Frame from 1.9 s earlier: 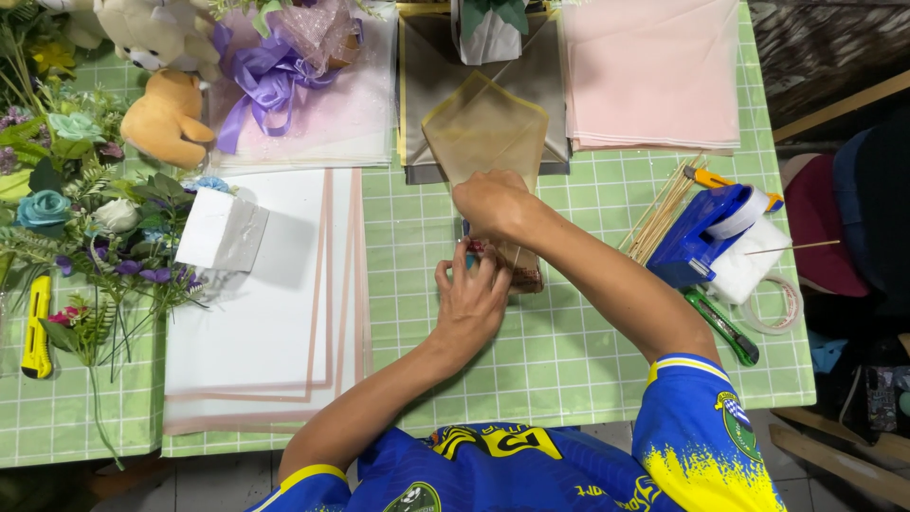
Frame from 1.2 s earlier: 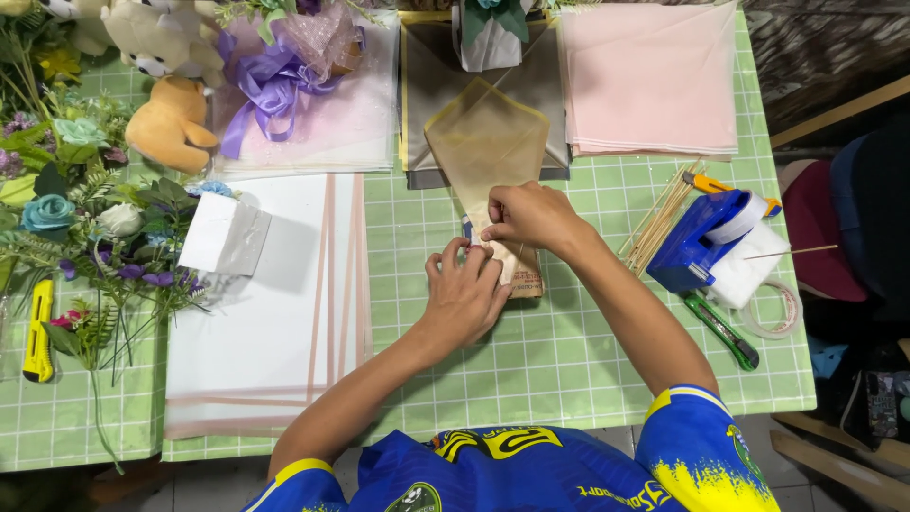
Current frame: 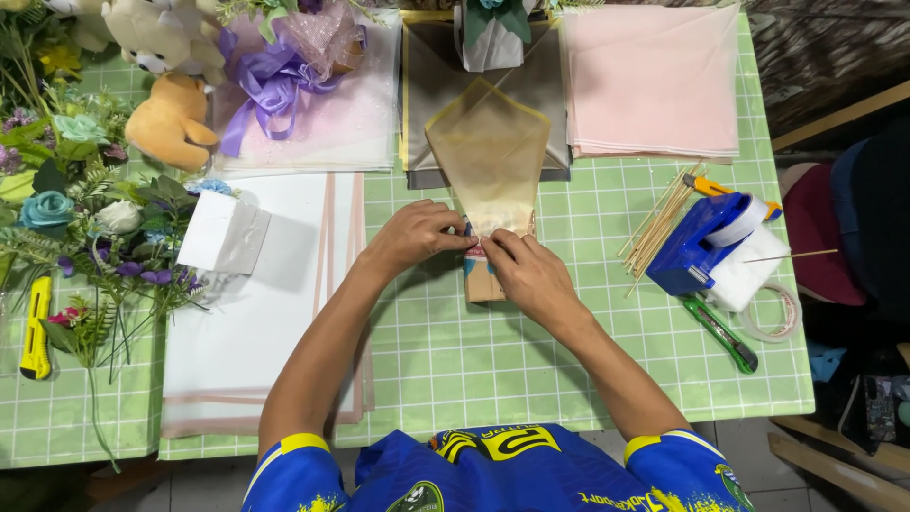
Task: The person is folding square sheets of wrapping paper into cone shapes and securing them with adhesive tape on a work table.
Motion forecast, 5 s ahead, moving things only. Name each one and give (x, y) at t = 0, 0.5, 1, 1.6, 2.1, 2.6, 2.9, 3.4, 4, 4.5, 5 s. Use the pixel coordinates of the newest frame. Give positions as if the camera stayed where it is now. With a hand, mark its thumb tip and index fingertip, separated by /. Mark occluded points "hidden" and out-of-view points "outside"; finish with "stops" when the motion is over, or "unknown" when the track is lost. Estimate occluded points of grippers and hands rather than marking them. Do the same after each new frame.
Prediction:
cardboard-wrapped foam block: (498, 265) (498, 265) (498, 265) (498, 265) (498, 265) (504, 269) (504, 268) (505, 269) (506, 267) (513, 280) (496, 271)
gold wrapping paper cone: (491, 156) (490, 156) (489, 156) (490, 156) (486, 162) (483, 161) (482, 160) (481, 160) (480, 160) (518, 172) (562, 158)
left hand: (461, 240)/(471, 244) (458, 235)/(472, 244) (451, 242)/(473, 239) (453, 241)/(474, 239) (476, 242)/(480, 223) (482, 250)/(471, 243) (482, 250)/(471, 243) (481, 250)/(472, 244) (481, 249)/(471, 246) (504, 267)/(487, 227) (506, 281)/(472, 208)
right hand: (494, 257)/(486, 245) (498, 259)/(485, 233) (498, 262)/(483, 238) (500, 263)/(479, 234) (543, 237)/(542, 224) (525, 233)/(531, 226) (526, 233)/(533, 228) (525, 232)/(532, 226) (542, 229)/(534, 223) (511, 254)/(551, 204) (502, 251)/(500, 201)

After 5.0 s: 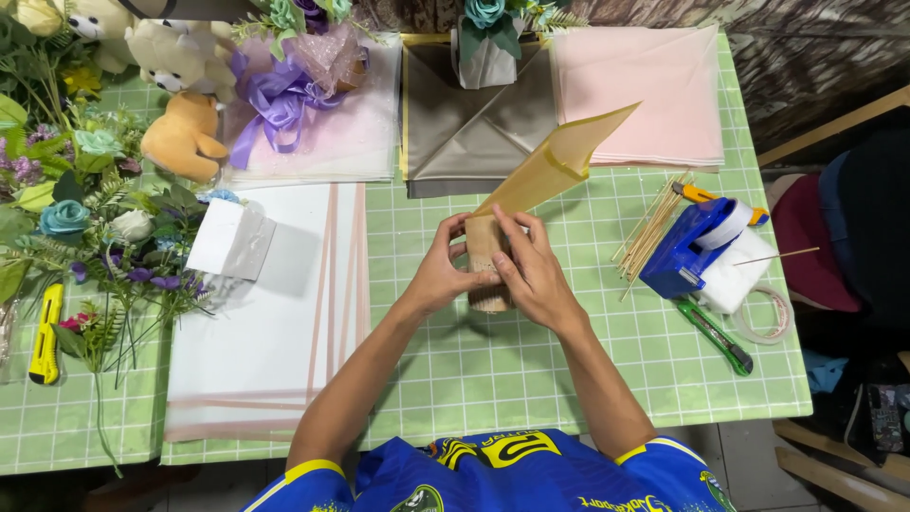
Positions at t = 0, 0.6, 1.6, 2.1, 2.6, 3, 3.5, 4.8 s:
cardboard-wrapped foam block: (488, 260) (476, 260) (479, 290) (482, 300) (462, 279) (421, 247) (410, 213) (396, 214)
gold wrapping paper cone: (552, 165) (468, 161) (493, 185) (493, 177) (454, 153) (407, 138) (405, 123) (399, 117)
left hand: (501, 282)/(469, 215) (464, 266)/(432, 222) (464, 272)/(453, 232) (471, 314)/(475, 239) (452, 273)/(438, 213) (415, 217)/(385, 186) (402, 190)/(373, 174) (357, 181)/(361, 186)
right hand: (497, 253)/(495, 206) (507, 258)/(521, 232) (516, 274)/(514, 238) (517, 299)/(519, 226) (496, 260)/(496, 204) (447, 220)/(451, 193) (440, 216)/(458, 179) (595, 170)/(591, 133)

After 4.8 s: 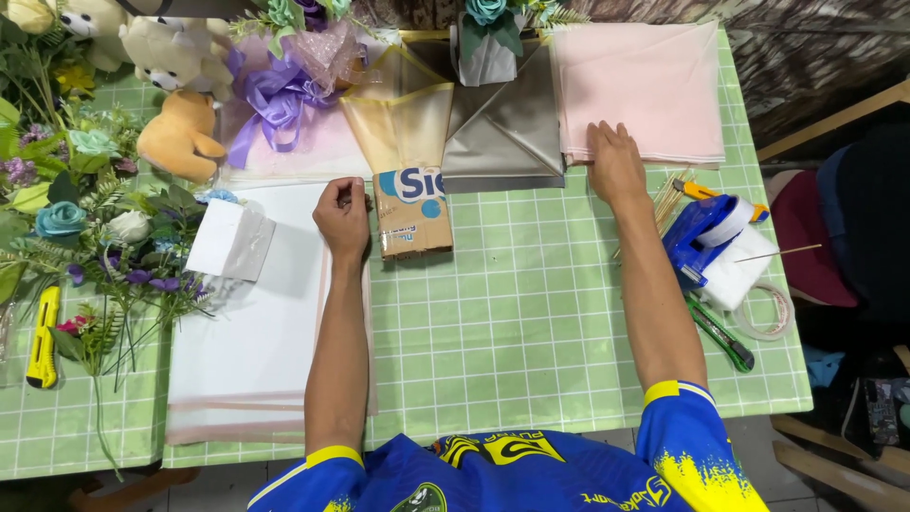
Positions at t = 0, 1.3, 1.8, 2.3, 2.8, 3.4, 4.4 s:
cardboard-wrapped foam block: (412, 212) (412, 212) (412, 212) (412, 212) (414, 216) (418, 220) (363, 220)
translucent pale pink wrapping sheet: (637, 91) (671, 76) (490, 243) (511, 262) (522, 264) (519, 267) (509, 247)
left hand: (356, 180)/(360, 185) (319, 187)/(339, 215) (461, 249)/(443, 173) (421, 201)/(423, 212) (421, 199)/(366, 172) (424, 228)/(380, 178) (505, 260)/(498, 232)
right hand: (595, 167)/(590, 130) (654, 140)/(634, 117) (542, 270)/(519, 280) (594, 178)/(592, 189) (577, 191)/(582, 194) (567, 203)/(569, 199) (546, 170)/(549, 169)

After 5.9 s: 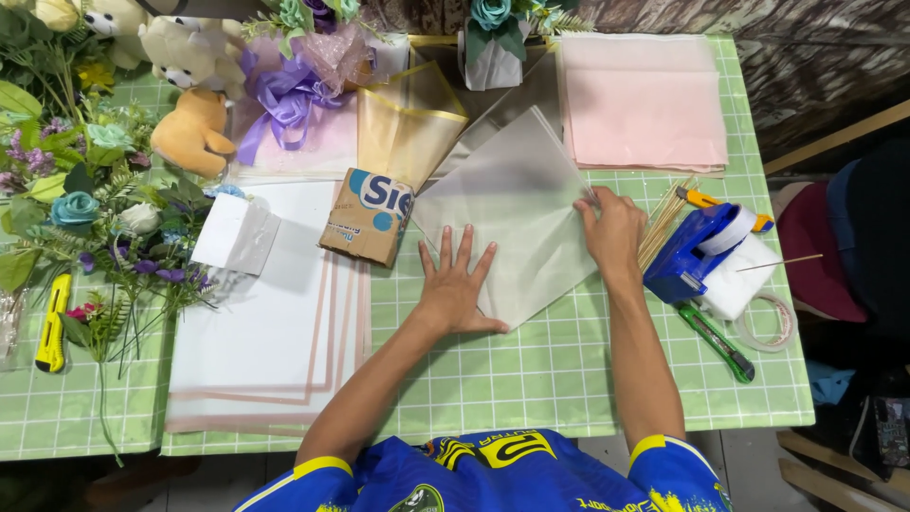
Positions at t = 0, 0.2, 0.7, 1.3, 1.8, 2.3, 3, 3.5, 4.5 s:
translucent pale pink wrapping sheet: (508, 216) (510, 214) (513, 214) (513, 211) (518, 223) (555, 185) (525, 208) (506, 199) (511, 211)
left hand: (508, 335)/(494, 247) (531, 335)/(500, 251) (534, 298)/(515, 232) (538, 306)/(522, 235) (511, 292)/(483, 329) (461, 218)/(469, 215) (455, 227)/(453, 226) (467, 238)/(429, 212) (475, 267)/(479, 233)
right hand: (575, 204)/(588, 195) (594, 166)/(607, 163) (573, 232)/(616, 209) (547, 270)/(604, 226) (562, 261)/(592, 229) (583, 258)/(596, 232) (557, 246)/(594, 214) (488, 258)/(493, 226) (498, 279)/(491, 259)

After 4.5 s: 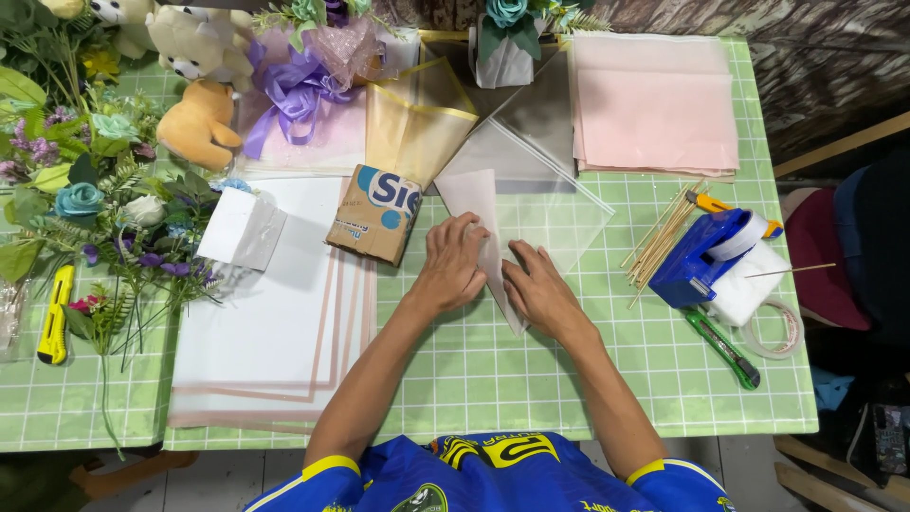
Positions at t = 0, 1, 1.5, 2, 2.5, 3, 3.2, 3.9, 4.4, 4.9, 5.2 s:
translucent pale pink wrapping sheet: (519, 213) (518, 220) (523, 220) (502, 218) stops
left hand: (481, 270)/(487, 236) (506, 282)/(488, 242) (508, 287)/(491, 243) (508, 287)/(491, 244) (508, 287)/(494, 240) (507, 288)/(503, 239) (504, 290)/(502, 242) (509, 298)/(501, 241) (507, 301)/(500, 243) (508, 302)/(488, 233) (507, 277)/(489, 230)
right hand: (505, 282)/(498, 261) (554, 259)/(605, 208) (547, 282)/(579, 235) (501, 291)/(514, 250) (507, 289)/(509, 256) (513, 276)/(513, 243) (508, 275)/(513, 240) (503, 255)/(503, 226) (503, 247)/(496, 217) stops

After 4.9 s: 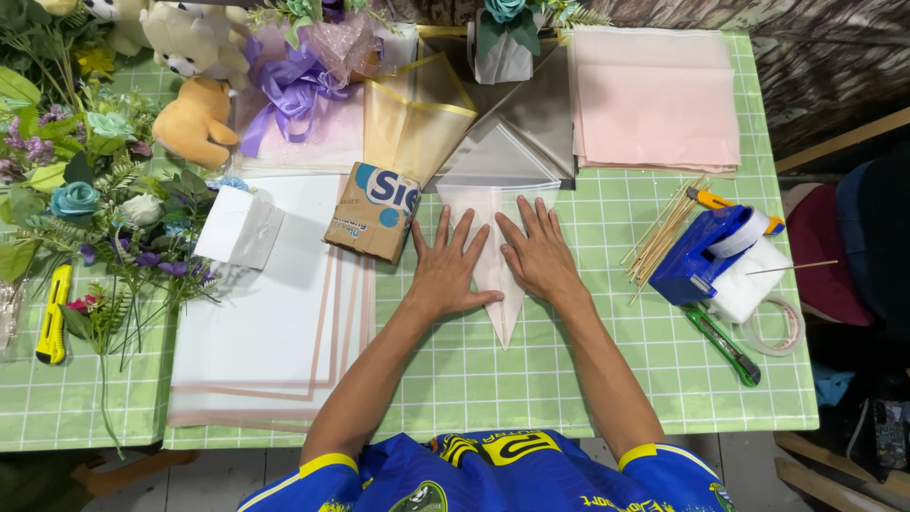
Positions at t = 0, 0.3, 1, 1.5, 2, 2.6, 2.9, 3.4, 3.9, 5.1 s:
left hand: (506, 299)/(486, 230) (506, 274)/(488, 226) (506, 285)/(493, 211) stops
right hand: (502, 245)/(496, 216) (501, 246)/(494, 216) (498, 244)/(493, 212) (497, 244)/(499, 209) (497, 245)/(500, 208) (612, 236)/(622, 219) (714, 272)/(724, 275) (714, 274)/(712, 279) (710, 283)/(729, 281) (599, 264)/(599, 261)

